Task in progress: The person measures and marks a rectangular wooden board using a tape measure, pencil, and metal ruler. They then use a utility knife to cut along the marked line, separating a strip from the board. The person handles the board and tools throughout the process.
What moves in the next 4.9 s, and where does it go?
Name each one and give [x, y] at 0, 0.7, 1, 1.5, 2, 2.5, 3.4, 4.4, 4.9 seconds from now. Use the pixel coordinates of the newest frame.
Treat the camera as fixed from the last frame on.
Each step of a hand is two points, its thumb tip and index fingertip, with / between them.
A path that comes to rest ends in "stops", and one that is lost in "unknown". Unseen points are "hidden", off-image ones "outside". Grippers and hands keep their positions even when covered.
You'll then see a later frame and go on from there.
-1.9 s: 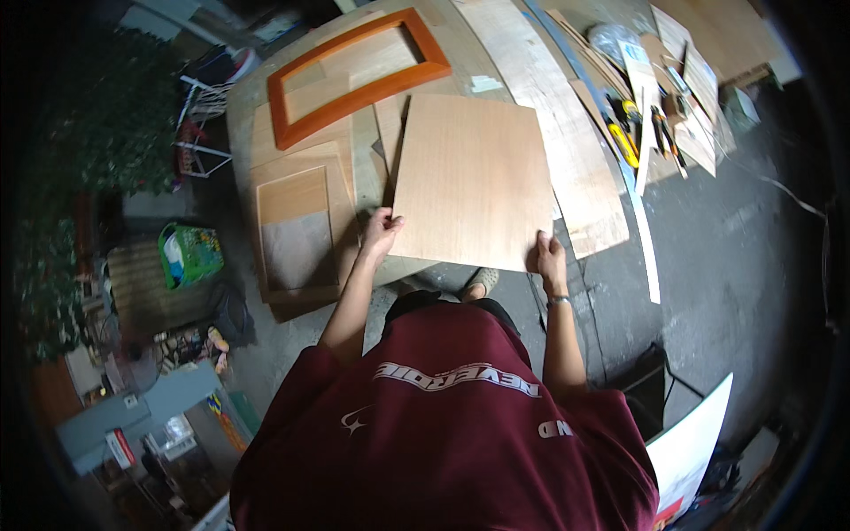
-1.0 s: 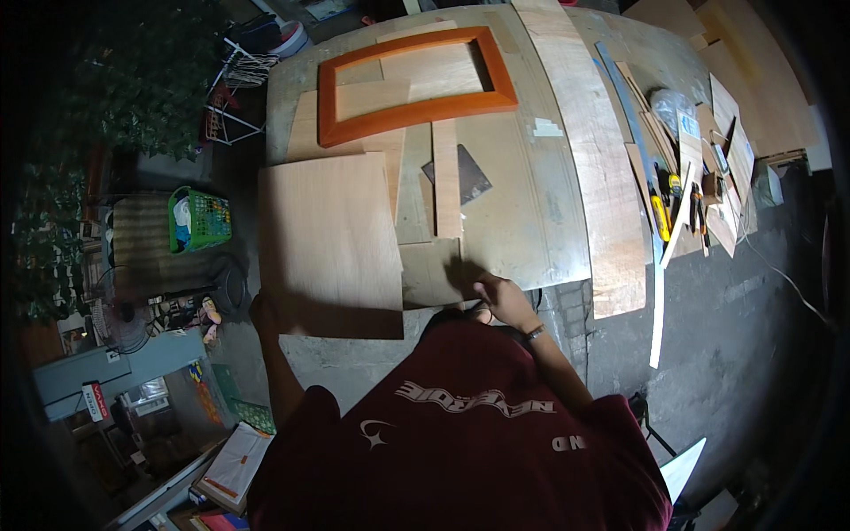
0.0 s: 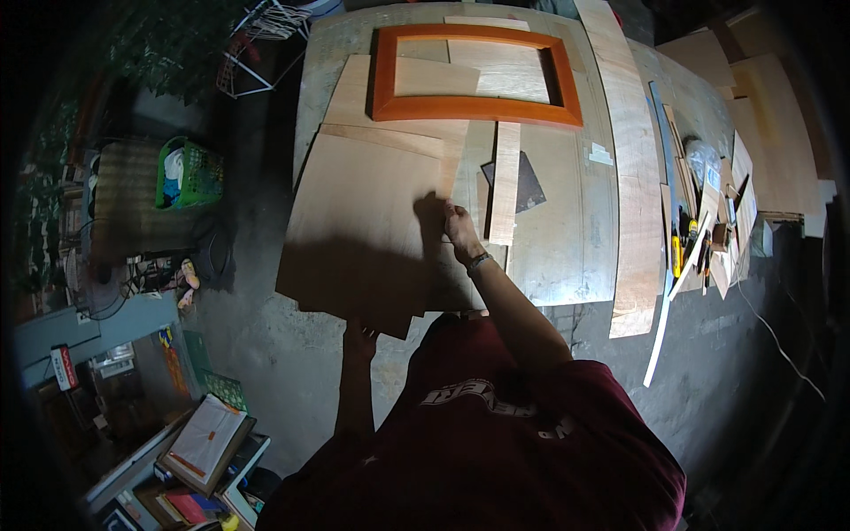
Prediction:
pale plywood board: [361, 228] [372, 214] [339, 235] [311, 266] [327, 254] [387, 248] [462, 226] [355, 216] [352, 218]
plywood frame with rectangular cutout: [372, 219] [399, 209] [342, 230] [307, 264] [331, 251] [402, 249] [506, 242] [507, 178] [490, 172]
tan plywood board: [398, 127] [433, 117] [390, 132] [383, 134] [391, 133] [376, 117] stops
left hand: [354, 309]/[361, 304] [377, 303]/[378, 291] [358, 318]/[338, 302] [310, 351]/[316, 332] [345, 342]/[326, 329] [333, 323]/[344, 310] [363, 235]/[367, 235] [322, 281]/[311, 278] [425, 248]/[415, 237]
right hand: [443, 199]/[439, 212] [439, 206]/[433, 212] [423, 208]/[444, 213] [422, 201]/[435, 198] [433, 189]/[430, 193] [490, 229]/[488, 219] [577, 276]/[573, 279] [548, 267]/[546, 256] [509, 264]/[505, 274]

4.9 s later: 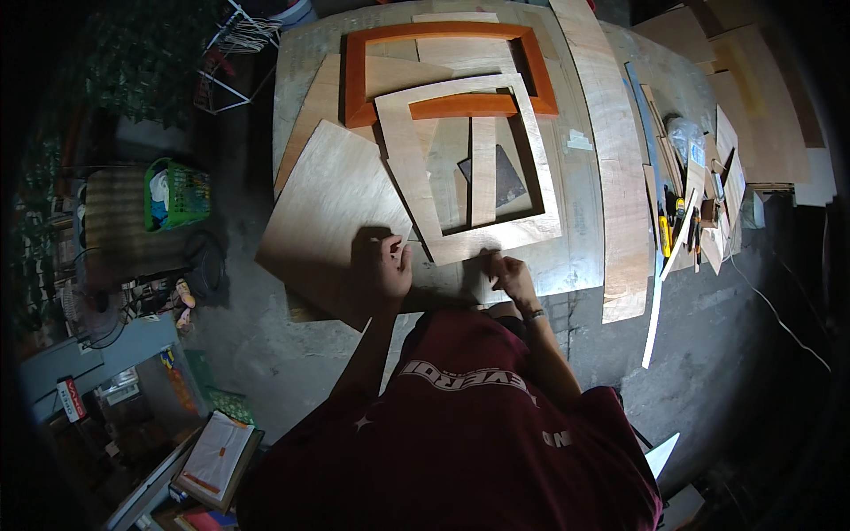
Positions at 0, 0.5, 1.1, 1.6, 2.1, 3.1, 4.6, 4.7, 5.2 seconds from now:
right hand: [494, 258]/[492, 268] [538, 327]/[530, 335] [504, 307]/[493, 305] [495, 309]/[484, 308] [495, 324]/[488, 328] [559, 252]/[563, 247] stops

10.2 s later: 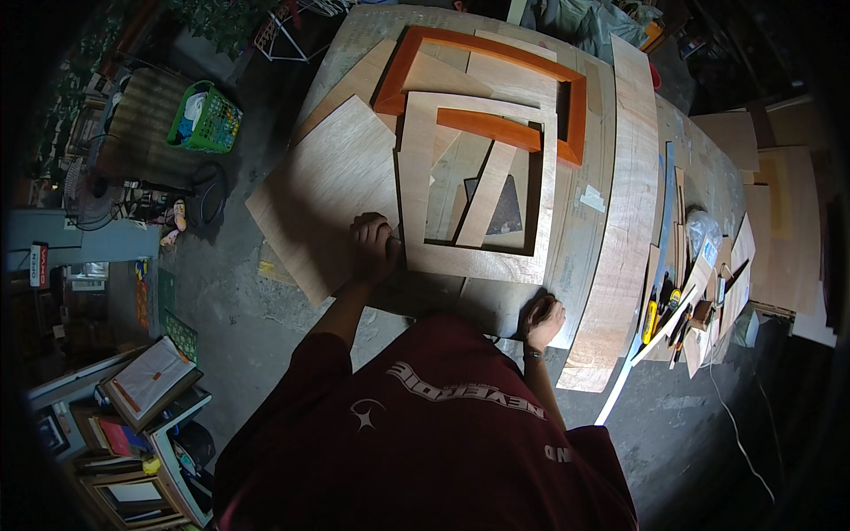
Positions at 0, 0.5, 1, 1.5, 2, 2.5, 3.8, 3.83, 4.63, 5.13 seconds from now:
plywood frame with rectangular cutout: [478, 183] [478, 183] [478, 183] [478, 183] [478, 183] [471, 190] [551, 250] [553, 251] [583, 256] [591, 265]
left hand: [397, 239]/[389, 232] [397, 239]/[389, 233] [395, 238]/[388, 232] [393, 238]/[388, 229] [390, 236]/[386, 222] [405, 241]/[398, 228] [421, 327]/[454, 287] [423, 327]/[455, 289] [455, 332]/[488, 292] [461, 329]/[494, 295]
right hand: [538, 302]/[545, 298] [539, 302]/[545, 298] [539, 303]/[545, 298] [537, 300]/[544, 296] [534, 276]/[541, 268] [534, 268]/[532, 267] [520, 356]/[525, 340] [521, 356]/[526, 340] [540, 358]/[545, 339] [542, 364]/[547, 345]

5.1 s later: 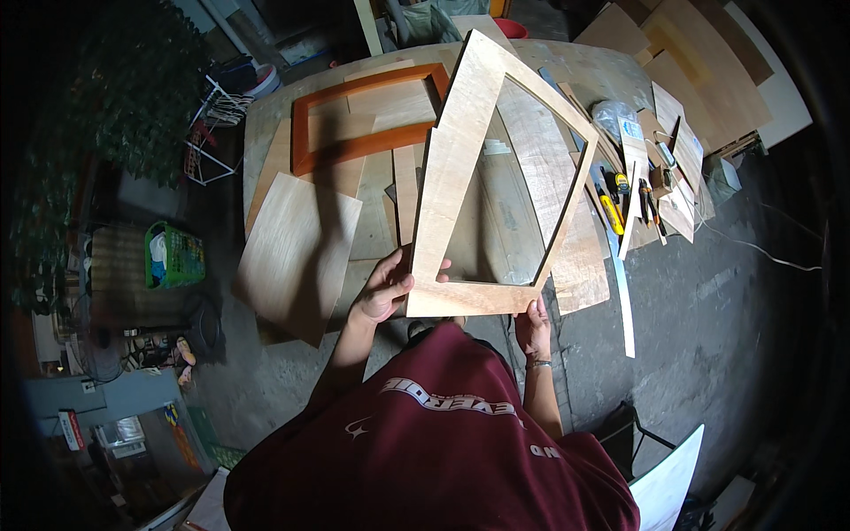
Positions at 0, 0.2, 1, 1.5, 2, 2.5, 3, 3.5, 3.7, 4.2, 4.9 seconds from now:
plywood frame with rectangular cutout: [498, 183] [493, 185] [476, 199] [474, 194] [466, 211] [462, 203] [474, 203] [488, 204] [489, 205] [483, 205] [473, 208]
left hand: [413, 279]/[430, 245] [409, 278]/[426, 245] [328, 189]/[389, 184] [354, 209]/[398, 207] [329, 216]/[376, 220] [327, 215]/[374, 218] [342, 210]/[390, 216] [358, 208]/[404, 214] [360, 210]/[404, 215] [357, 216]/[401, 219] [350, 216]/[395, 221]
right hand: [533, 300]/[529, 284] [530, 301]/[526, 285] [499, 287]/[497, 279] [494, 280]/[490, 276] [561, 241]/[580, 216] [546, 220]/[567, 196] [554, 228]/[576, 210] [567, 231]/[589, 215] [569, 231]/[591, 215] [566, 228]/[588, 212] [560, 224]/[580, 205]

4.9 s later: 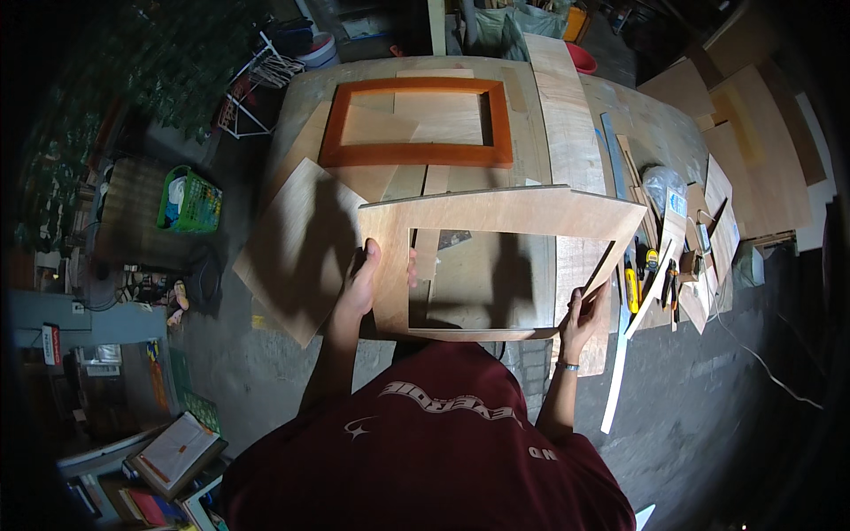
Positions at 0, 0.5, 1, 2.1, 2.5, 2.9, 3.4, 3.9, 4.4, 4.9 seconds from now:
pale plywood board: [300, 248] [300, 248] [300, 248] [318, 251] [317, 256] [261, 281] [269, 308] [291, 294] [293, 306] [327, 335]
plywood frame with rectangular cutout: [491, 268] [456, 257] [441, 266] [419, 166] [463, 157] [470, 164] stops
tan plywood board: [345, 169] [345, 169] [345, 169] [345, 169] [345, 169] [328, 179] [331, 174] [321, 175] [288, 210] [289, 264]
left hand: [362, 239]/[408, 251] [338, 233]/[374, 242] [318, 273]/[349, 262] [262, 281]/[270, 292] [260, 287]/[261, 286] [215, 342]/[222, 330] [224, 366]/[230, 356] [247, 340]/[249, 332] [247, 296]/[261, 292] [240, 310]/[250, 305]
right hand: [577, 292]/[604, 278] [541, 273]/[564, 253] [531, 259]/[556, 240] [468, 235]/[470, 244] [486, 212]/[489, 222] [376, 247]/[377, 255] [369, 231]/[371, 226] [356, 230]/[357, 225] [322, 277]/[324, 264] [319, 366]/[320, 361]

